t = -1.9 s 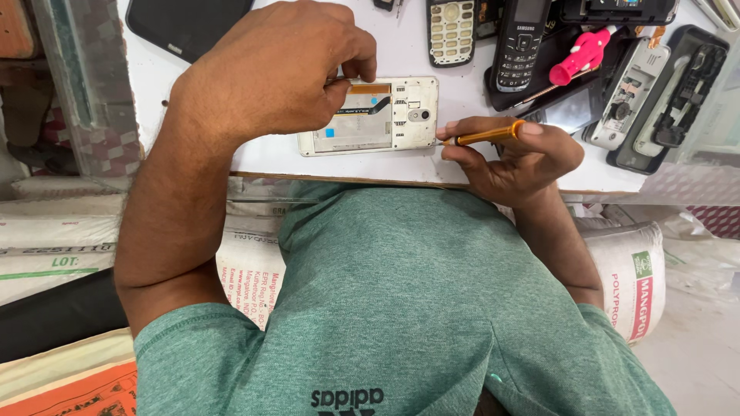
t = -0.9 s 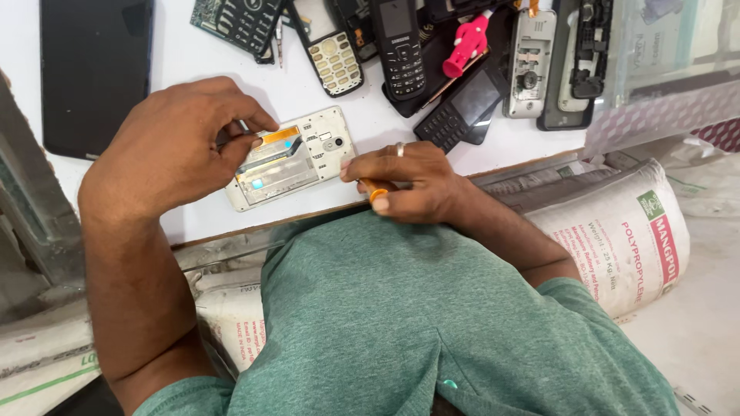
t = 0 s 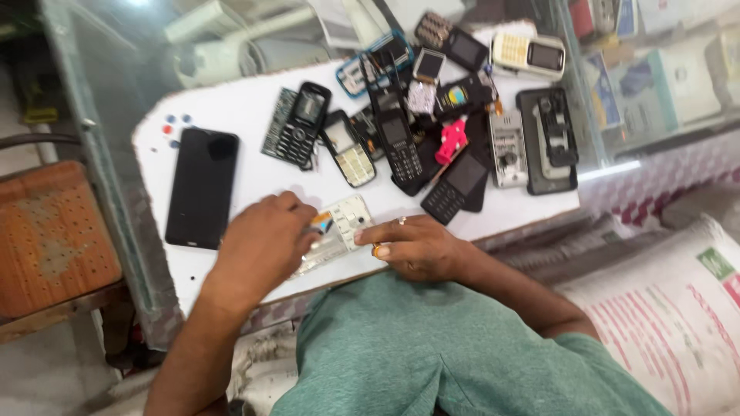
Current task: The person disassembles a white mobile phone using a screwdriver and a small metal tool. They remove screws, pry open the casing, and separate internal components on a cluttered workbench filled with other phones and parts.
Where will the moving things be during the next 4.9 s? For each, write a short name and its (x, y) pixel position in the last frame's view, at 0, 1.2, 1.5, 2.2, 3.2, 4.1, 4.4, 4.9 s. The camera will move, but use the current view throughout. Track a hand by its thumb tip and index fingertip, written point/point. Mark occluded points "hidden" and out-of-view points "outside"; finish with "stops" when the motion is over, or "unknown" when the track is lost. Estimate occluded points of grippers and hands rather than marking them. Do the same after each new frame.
white smartphone with open back: (331, 233) (315, 239) (314, 241) (313, 238) (353, 218) (311, 214) (288, 217) (290, 224)
orange precision screwdriver: (376, 248) (379, 227) (375, 230) (376, 234) hidden (396, 211) (397, 204) (418, 198)
left hand: (317, 237)/(313, 218) (359, 256)/(357, 225) (359, 253)/(359, 214) (358, 247)/(356, 215) (355, 234)/(367, 199) (358, 208)/(363, 191) (360, 224)/(359, 206) (348, 183)/(339, 179)
right hand: (377, 258)/(385, 253) (368, 241)/(381, 226) (366, 245)/(381, 228) (367, 243)/(379, 230) (370, 249)/(369, 234) (386, 225)/(410, 200) (384, 216)/(417, 195) (398, 206)/(446, 193)

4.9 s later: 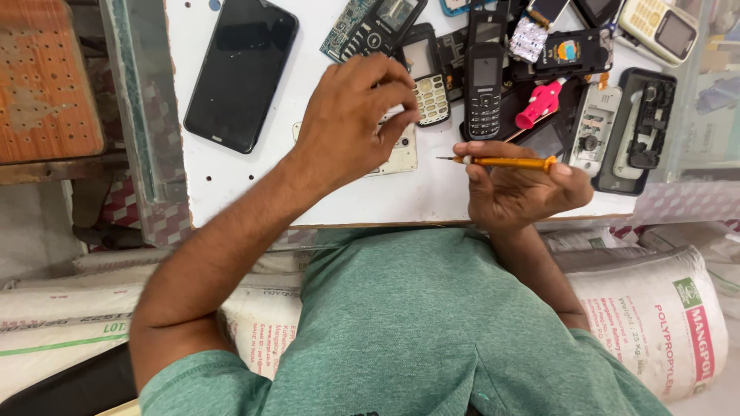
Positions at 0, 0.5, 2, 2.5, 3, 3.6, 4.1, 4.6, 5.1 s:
orange precision screwdriver: (501, 162) (495, 157) (412, 172) (408, 174) (404, 176) (403, 172) (398, 173) (400, 165) (470, 132)
left hand: (416, 121)/(407, 113) (381, 74)/(374, 72) (364, 172)/(372, 120) (366, 174)/(373, 120) (349, 119)/(371, 116) (351, 122)/(371, 115) (351, 115)/(366, 114) stops
right hand: (469, 164)/(543, 166) (468, 159)/(536, 159) (396, 177)/(430, 167) (388, 186)/(427, 176) (391, 179)/(428, 176) (387, 180)/(422, 158) (380, 184)/(417, 168) (392, 177)/(421, 158) (457, 138)/(495, 110)

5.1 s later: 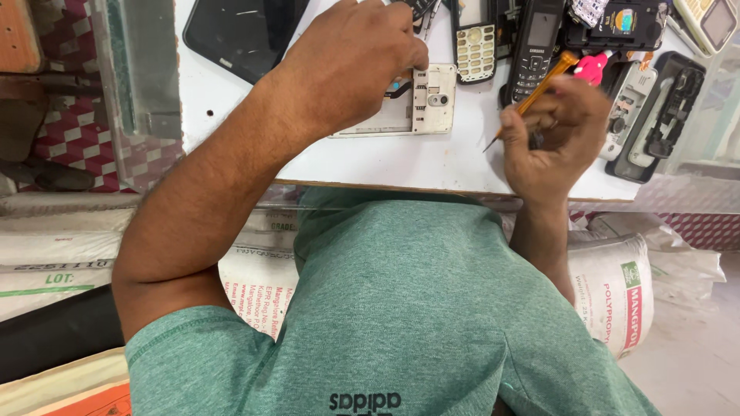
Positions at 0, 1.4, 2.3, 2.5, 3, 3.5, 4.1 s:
orange precision screwdriver: (531, 99) (485, 115) stops
thin brown metal screwdriver: (554, 111) (554, 111) (554, 111) (554, 111) (554, 111) (554, 111) (572, 103)
left hand: (399, 64)/(410, 61) (388, 75)/(404, 66) (397, 76)/(406, 66) (395, 80)/(405, 69) (394, 81)/(406, 72) (390, 83)/(401, 72) (391, 80)/(407, 64)
right hand: (505, 106)/(559, 80) (592, 118)/(598, 105) (571, 120)/(597, 116) (570, 123)/(595, 119) (577, 142)/(594, 120) (558, 134)/(597, 110) (589, 103)/(603, 88)

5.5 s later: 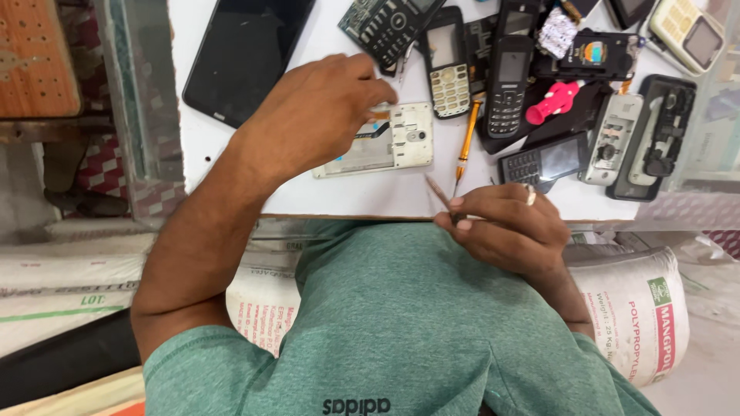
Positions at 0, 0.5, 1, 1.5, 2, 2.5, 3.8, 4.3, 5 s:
thin brown metal screwdriver: (443, 199) (444, 182) (440, 164) (438, 166) (435, 179) (445, 174) (434, 170) (434, 180) (439, 169)
left hand: (373, 116)/(387, 101) (375, 123)/(383, 98) (375, 118)/(381, 101) (375, 115)/(384, 99) (374, 116)/(382, 102) (375, 114)/(377, 106) (376, 112)/(375, 103) (372, 111)/(376, 101) (370, 118)/(371, 104)
right hand: (433, 218)/(459, 226) (418, 190)/(456, 177) (414, 177)/(462, 164) (414, 178)/(456, 162) (406, 180)/(442, 180) (408, 177)/(457, 181) (395, 175)/(439, 175) (401, 178)/(441, 188) (403, 174)/(455, 178)

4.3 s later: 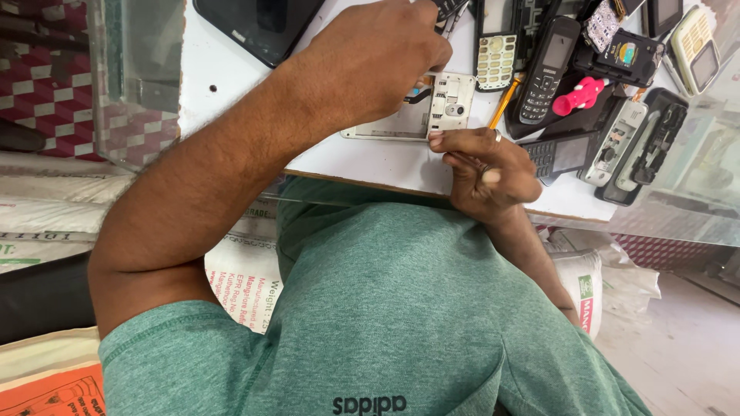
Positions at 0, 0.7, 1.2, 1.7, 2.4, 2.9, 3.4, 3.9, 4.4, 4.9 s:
white smartphone with open back: (409, 106) (409, 106) (410, 105) (410, 105) (414, 106) (414, 105) (417, 106) (419, 104) (420, 106) (426, 118)
thin brown metal screwdriver: (466, 161) (470, 150) (471, 151) (477, 152) (492, 139) (448, 142) (431, 136) (452, 124) (549, 56) (570, 48)
left hand: (422, 72)/(429, 62) (418, 80)/(423, 65) (418, 72)/(425, 60) (421, 74)/(424, 61) (426, 71)/(427, 63) (428, 82)/(429, 56) (421, 76)/(438, 53) (421, 74)/(437, 62) (407, 79)/(416, 52) (418, 81)/(413, 73)
right hand: (447, 150)/(495, 166) (448, 147)/(508, 159) (449, 150)/(503, 158) (456, 151)/(506, 158) (471, 139)/(538, 140) (438, 149)/(448, 139) (436, 144)/(449, 136) (455, 134)/(462, 121) (545, 62)/(537, 58) (574, 58)/(559, 61)

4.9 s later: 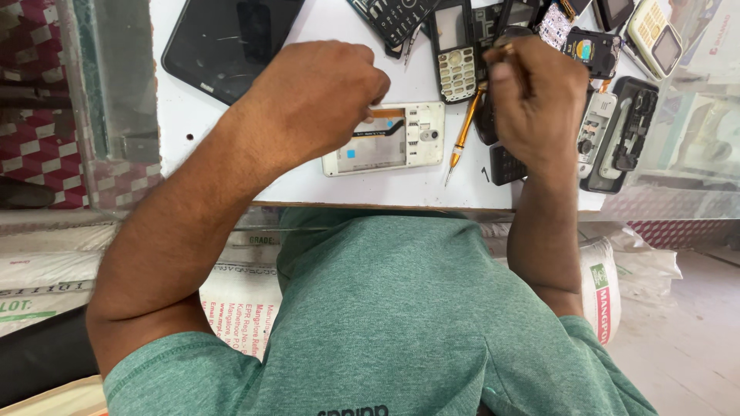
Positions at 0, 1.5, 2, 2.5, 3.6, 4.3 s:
white smartphone with open back: (383, 139) (398, 140) stops
thin brown metal screwdriver: (504, 53) (550, 84) (476, 127) (446, 136) (556, 102) (541, 108)
left hand: (367, 108)/(361, 101) (348, 117)/(353, 93) (346, 121)/(355, 99) (346, 117)/(359, 98) (336, 119)/(346, 95) (344, 119)/(353, 98)
right hand: (509, 62)/(499, 65) (522, 92)/(600, 73) (451, 139)/(510, 122) (431, 146)/(468, 137) (523, 110)/(605, 96) (512, 103)/(585, 92)

